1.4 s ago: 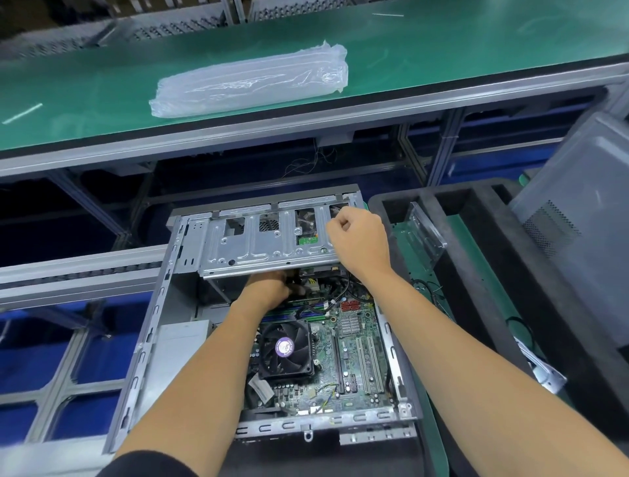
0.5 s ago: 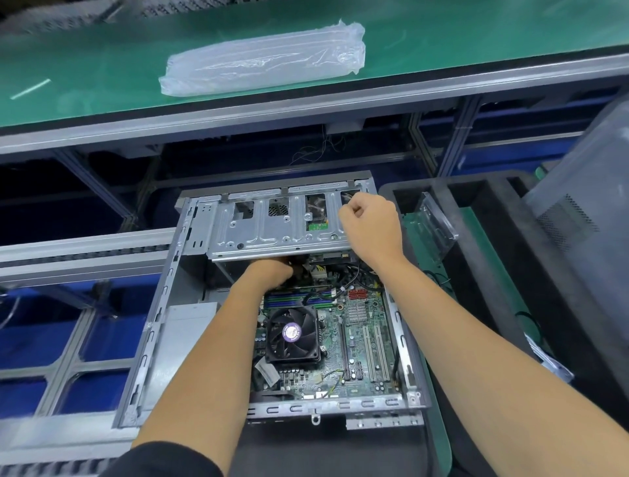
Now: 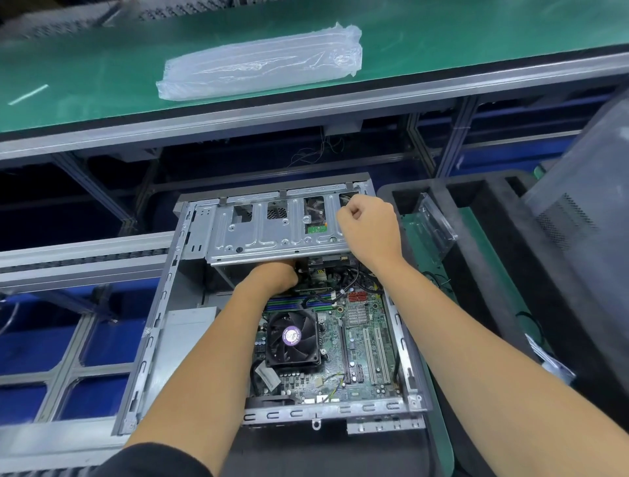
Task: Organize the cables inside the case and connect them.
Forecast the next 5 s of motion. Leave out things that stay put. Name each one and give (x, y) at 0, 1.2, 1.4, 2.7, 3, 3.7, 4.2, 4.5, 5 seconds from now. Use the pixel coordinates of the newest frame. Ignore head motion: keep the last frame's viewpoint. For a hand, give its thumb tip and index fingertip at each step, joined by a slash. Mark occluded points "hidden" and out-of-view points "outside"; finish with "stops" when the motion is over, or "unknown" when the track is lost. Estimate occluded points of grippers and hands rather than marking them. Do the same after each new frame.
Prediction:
black SATA cable with white label: (529, 323) (529, 323) (529, 323) (529, 323) (529, 323) (529, 323) (529, 323) (528, 326) (516, 281)
left hand: (288, 274)/(289, 277) (300, 272)/(297, 268) (300, 271)/(294, 267) (301, 276)/(296, 269) (296, 283)/(297, 280) (462, 261)/(460, 263) (455, 292)/(451, 289) (461, 284)/(467, 286) (494, 257)/(491, 266)
right hand: (347, 209)/(353, 225) (347, 211)/(352, 227) (345, 211)/(351, 228) (345, 214)/(352, 229) (348, 213)/(356, 228) (499, 257)/(489, 260) (554, 247)/(540, 246) (536, 304)/(509, 304) (524, 253)/(547, 260)

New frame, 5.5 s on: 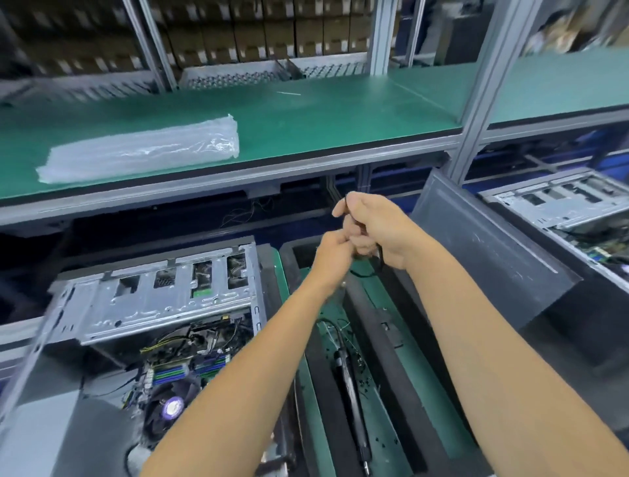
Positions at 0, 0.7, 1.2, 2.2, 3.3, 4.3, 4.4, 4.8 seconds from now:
black SATA cable with white label: (368, 269) (210, 299) (223, 296) (145, 322) (229, 390) (233, 390) (234, 390) (240, 390)
left hand: (357, 245)/(373, 250) (183, 290)/(197, 306) (187, 334)/(194, 324) (116, 287)/(128, 278) (232, 325)/(229, 334) (232, 317)/(231, 326) stops
right hand: (346, 198)/(335, 215) (194, 271)/(185, 274) (256, 252)/(236, 247) (218, 295)/(218, 313) (234, 276)/(220, 290) (233, 277)/(223, 292) (233, 277)/(224, 292) (234, 278)/(228, 292)

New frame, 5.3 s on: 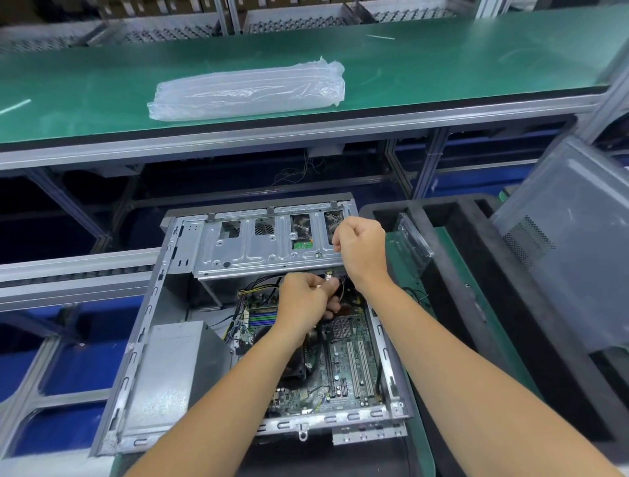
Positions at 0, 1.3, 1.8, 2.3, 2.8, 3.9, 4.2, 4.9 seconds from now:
black SATA cable with white label: (325, 339) (327, 352) (335, 359) (336, 348) (336, 346) (323, 315) (332, 333) (335, 334)
left hand: (331, 277)/(332, 290) (322, 281)/(339, 287) (324, 278)/(339, 288) (327, 277)/(336, 284) (281, 347)/(297, 336) (249, 297)/(255, 295) (282, 310)/(282, 311) (330, 313)/(342, 301)

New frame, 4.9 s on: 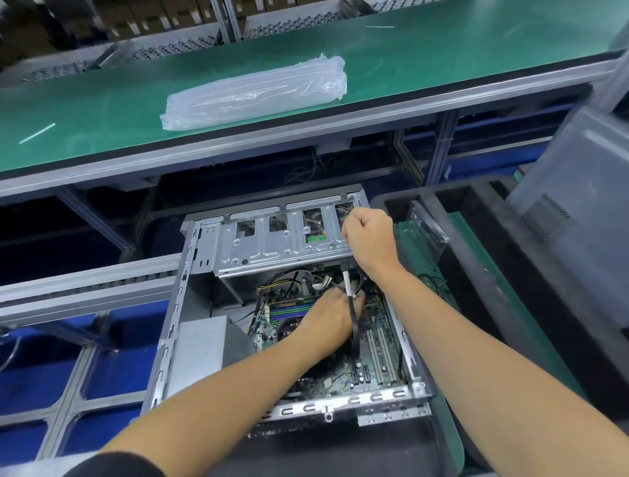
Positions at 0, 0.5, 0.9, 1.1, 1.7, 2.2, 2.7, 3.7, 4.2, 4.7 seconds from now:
left hand: (347, 303)/(358, 290) (336, 295)/(339, 293) (338, 292)/(342, 290) (340, 293)/(343, 290) (337, 294)/(337, 291) (335, 295)/(337, 295) (347, 300)/(347, 295) (348, 297)/(350, 293) (344, 298)/(345, 291) (343, 297)/(345, 290)

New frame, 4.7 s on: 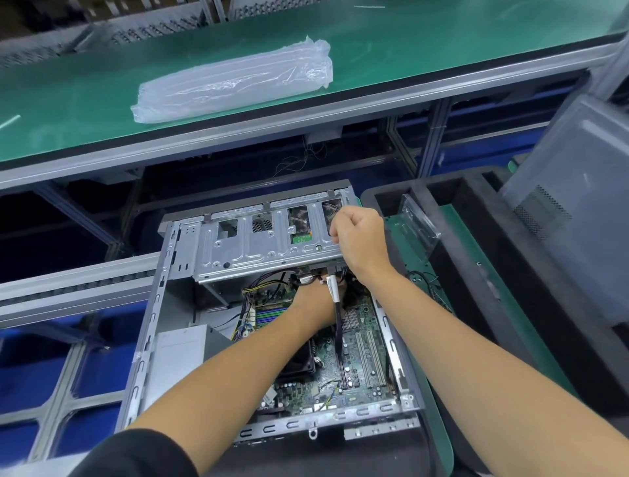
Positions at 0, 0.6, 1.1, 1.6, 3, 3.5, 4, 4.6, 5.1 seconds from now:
left hand: (331, 299)/(333, 290) (326, 295)/(332, 286) (328, 303)/(344, 294) (335, 299)/(345, 286) (340, 298)/(341, 281) (336, 302)/(338, 291) (345, 298)/(342, 291) (336, 300)/(337, 307) (329, 308)/(352, 309)

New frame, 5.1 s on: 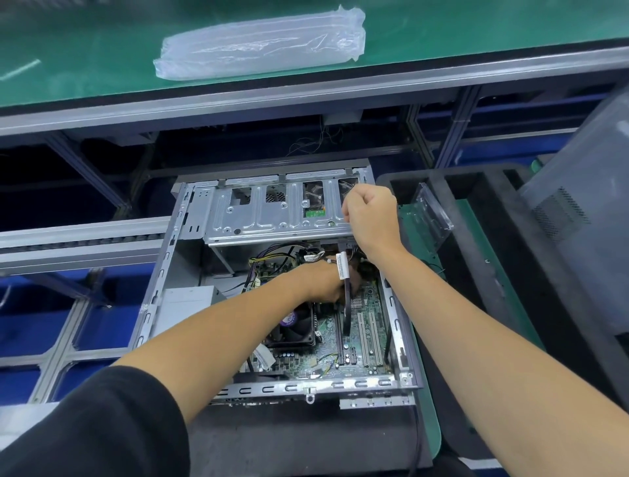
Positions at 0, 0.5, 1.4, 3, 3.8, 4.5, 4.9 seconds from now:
left hand: (334, 285)/(356, 289) (333, 272)/(345, 264) (337, 278)/(341, 271) (343, 278)/(349, 272) (343, 277)/(354, 262) (337, 300)/(331, 290) (313, 276)/(320, 259)

